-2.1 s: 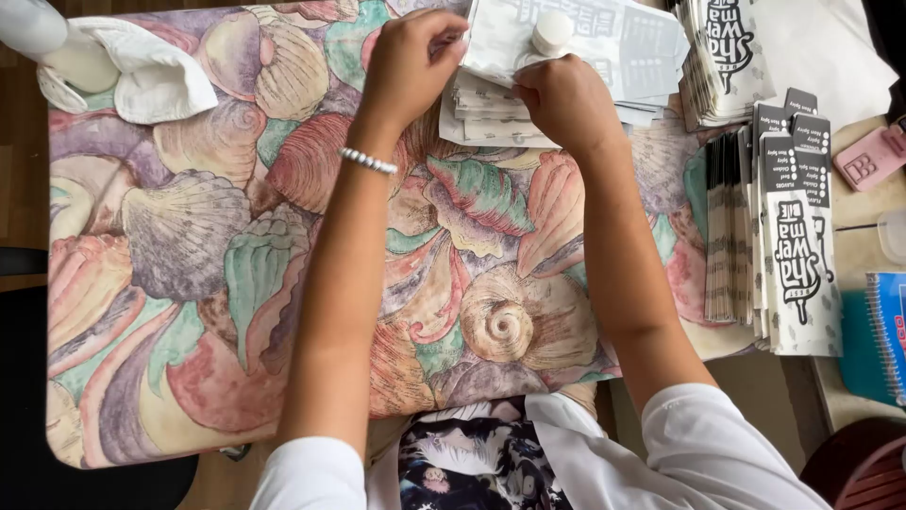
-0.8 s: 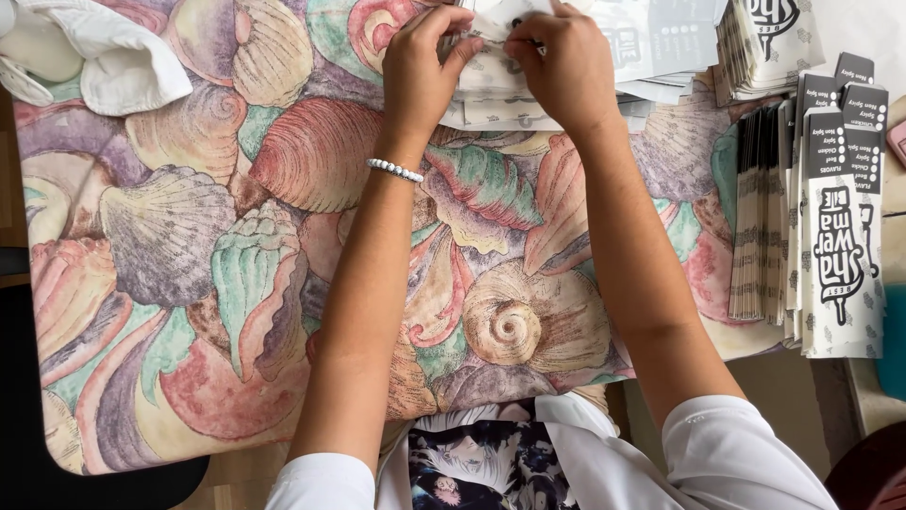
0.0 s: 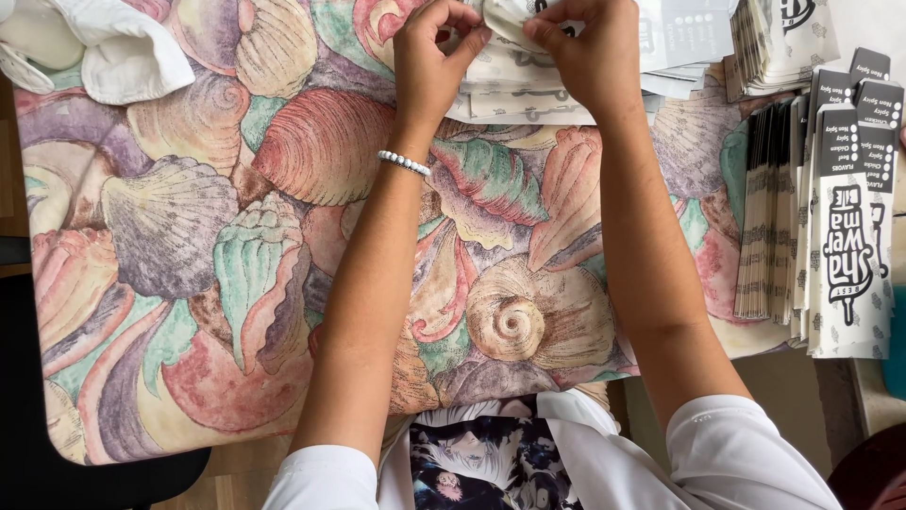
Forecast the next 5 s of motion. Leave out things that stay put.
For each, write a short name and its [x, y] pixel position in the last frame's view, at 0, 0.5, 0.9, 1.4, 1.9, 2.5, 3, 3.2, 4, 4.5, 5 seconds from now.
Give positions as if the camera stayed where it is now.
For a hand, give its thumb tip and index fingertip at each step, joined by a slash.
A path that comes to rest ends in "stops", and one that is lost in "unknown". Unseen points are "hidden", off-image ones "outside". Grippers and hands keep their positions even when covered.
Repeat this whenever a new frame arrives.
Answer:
printed shawarma paper wrapper: [620, 25] [611, 10] outside outside outside outside [606, 14] [602, 12] [641, 15] [524, 159] [513, 180]
left hand: [489, 29]/[478, 27] [511, 22]/[489, 10] [530, 28]/[510, 30] [505, 20]/outside outside [523, 13]/outside outside/[506, 3] outside [517, 6]/outside [430, 224]/[441, 210] [412, 190]/[418, 186]
right hand: [527, 25]/[531, 28] [525, 15]/[538, 20] outside/[548, 10] [531, 31]/[540, 25] [543, 13]/[550, 18] [550, 14]/[560, 20] [624, 29]/outside [620, 4]/outside [616, 85]/[642, 58] [601, 150]/[612, 126] [593, 157]/[594, 132]

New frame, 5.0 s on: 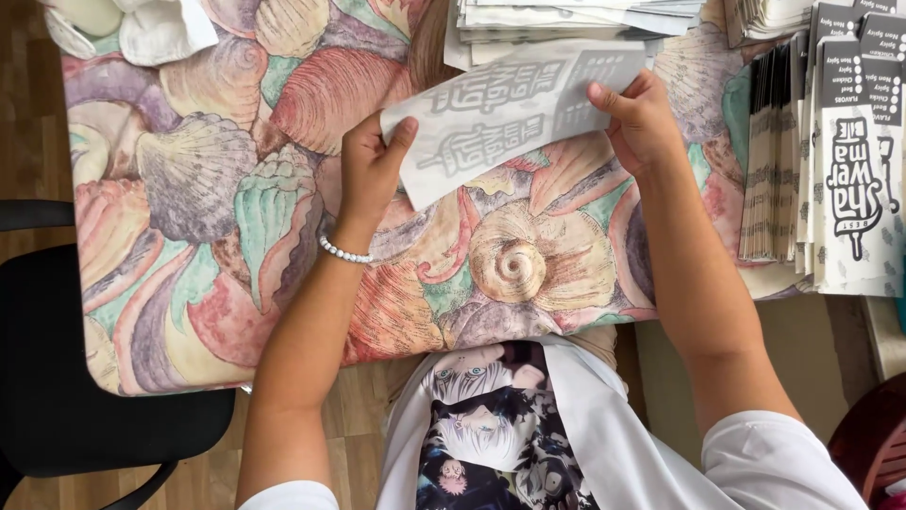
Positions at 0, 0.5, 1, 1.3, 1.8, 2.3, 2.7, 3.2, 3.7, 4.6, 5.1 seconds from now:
printed shawarma paper wrapper: [510, 116] [510, 100] [505, 114] [503, 105] [495, 94] [495, 97] [494, 86] [493, 83] [493, 85] [482, 85] [479, 97]
left hand: [412, 122]/[419, 124] [423, 135]/[424, 124] [417, 130]/[421, 123] [422, 132]/[417, 120] [423, 132]/[417, 113] [417, 125]/[417, 110] [412, 124]/[413, 106] [414, 124]/[406, 105] [419, 126]/[421, 113] stops
right hand: [588, 91]/[589, 69] [584, 88]/[593, 63] [578, 94]/[586, 55] [572, 97]/[576, 74] [576, 94]/[588, 63] [574, 97]/[579, 68] [565, 99]/[574, 73] stops

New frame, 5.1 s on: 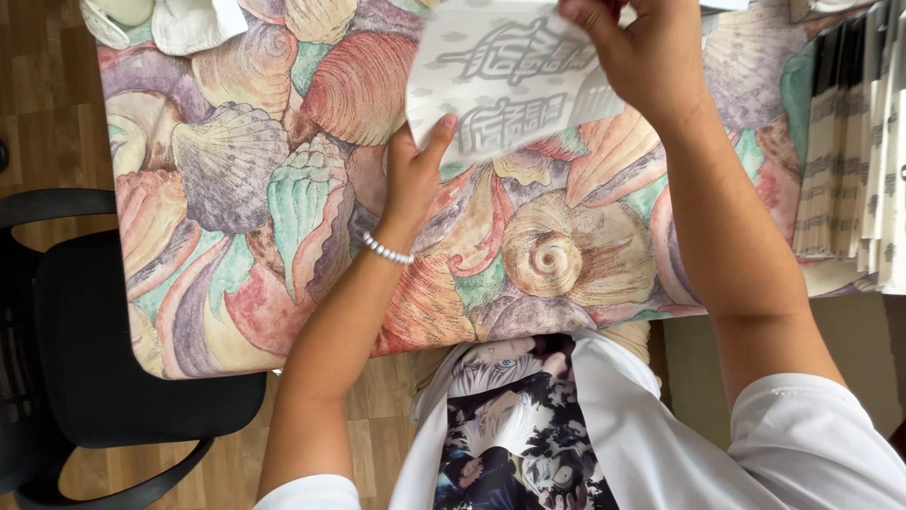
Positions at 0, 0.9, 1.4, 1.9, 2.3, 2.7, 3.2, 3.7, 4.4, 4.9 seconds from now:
printed shawarma paper wrapper: [521, 82] [534, 219] stops
left hand: [454, 120]/[453, 103] [460, 144]/[464, 140] [451, 143]/[458, 140] [451, 144]/[454, 142] [453, 143]/[450, 141] [449, 143]/[450, 141] [445, 142]/[448, 141] [443, 138]/[441, 140] [438, 150]/[456, 149] [453, 149]/[463, 153]
right hand: outside/[585, 6] [520, 143]/[523, 149] [528, 143]/[522, 145] [530, 142]/[523, 147] [527, 142]/[523, 144] [556, 135]/[551, 147] [571, 138]/[565, 124] [540, 139]/[537, 145] [551, 156]/[508, 144] [545, 155]/[509, 147]

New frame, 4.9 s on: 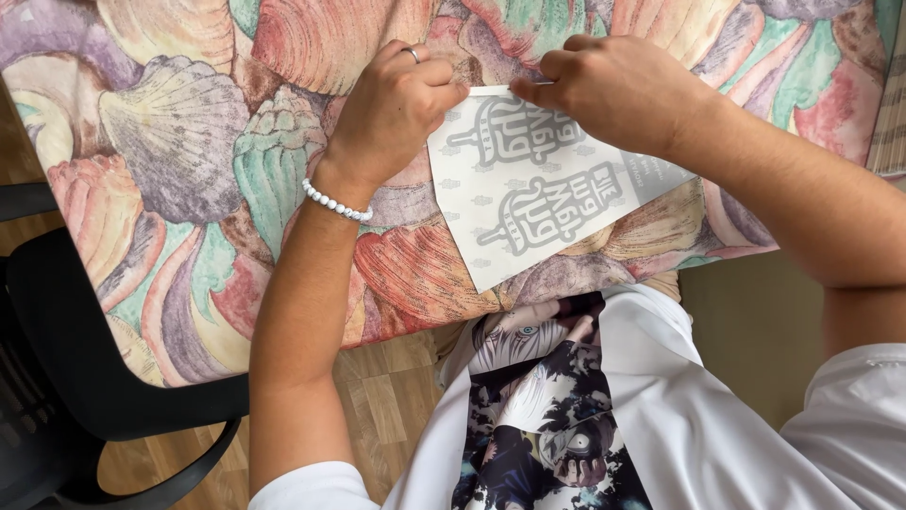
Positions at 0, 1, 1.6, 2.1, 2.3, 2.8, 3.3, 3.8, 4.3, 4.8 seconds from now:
left hand: [453, 93]/[466, 97] [444, 99]/[437, 98] [477, 115]/[480, 75] [476, 128]/[489, 83] [480, 130]/[495, 85] [481, 131]/[536, 83] [491, 127]/[547, 84] [495, 131]/[542, 86] [470, 128]/[494, 90] [484, 134]/[502, 92]
right hand: [566, 88]/[520, 81] [569, 79]/[481, 85] [549, 95]/[475, 82] [680, 59]/[622, 69] [686, 65]/[634, 67] [668, 81]/[600, 74] [676, 73]/[588, 77] [765, 75]/[709, 67] [602, 104]/[594, 90] [523, 119]/[517, 108]

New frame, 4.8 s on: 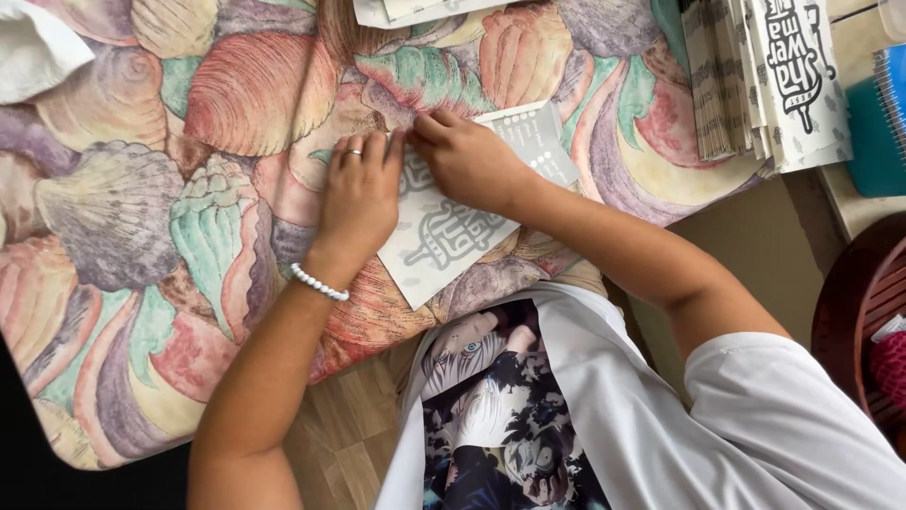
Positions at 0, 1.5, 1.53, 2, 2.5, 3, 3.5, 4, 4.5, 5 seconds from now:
printed shawarma paper wrapper: [460, 198] [450, 195] [450, 194] [456, 192] [540, 137] [495, 105] [543, 135] [512, 134] [524, 142] [525, 158]
left hand: [392, 168]/[402, 134] [377, 168]/[398, 135] [378, 167]/[398, 135] [454, 166]/[425, 133] [493, 131]/[469, 121] [435, 120]/[432, 118] [281, 112]/[385, 81] [396, 137]/[395, 135] [424, 183]/[437, 181] [424, 203]/[426, 204]
right hand: [421, 152]/[416, 145] [441, 157]/[435, 145] [448, 153]/[441, 142] [534, 124]/[525, 107] [618, 129]/[635, 37] [544, 119]/[553, 127] [586, 64]/[610, 53] [501, 73]/[495, 22] [482, 222]/[479, 202] [492, 225]/[489, 218]

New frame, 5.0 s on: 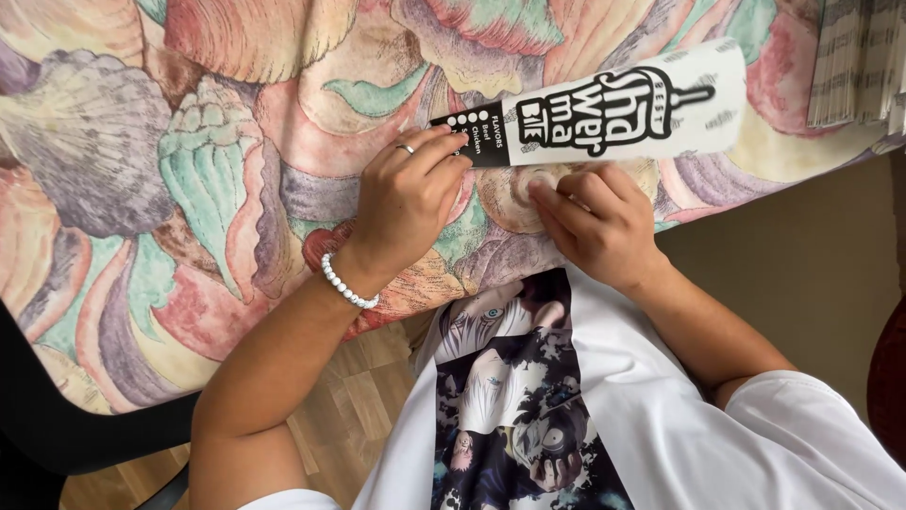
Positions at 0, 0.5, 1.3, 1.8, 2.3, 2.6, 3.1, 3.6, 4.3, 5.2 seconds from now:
printed shawarma paper wrapper: [592, 116] [580, 110] stops
left hand: [461, 163]/[462, 163] [467, 169]/[467, 164] [468, 170]/[472, 169] [460, 168]/[467, 170] [474, 169]/[473, 183] [469, 164]/[471, 175] [470, 176]/[488, 169] [462, 176]/[488, 166] [458, 173]/[489, 168] [472, 175]/[513, 154]
right hand: [541, 197]/[538, 189] [516, 157]/[518, 159] [540, 158]/[522, 157] [599, 149]/[578, 148] [647, 142]/[622, 141] [644, 145]/[623, 141] [538, 172]/[543, 164] [642, 149]/[624, 141] [608, 128]/[595, 121] [744, 55]/[745, 88]

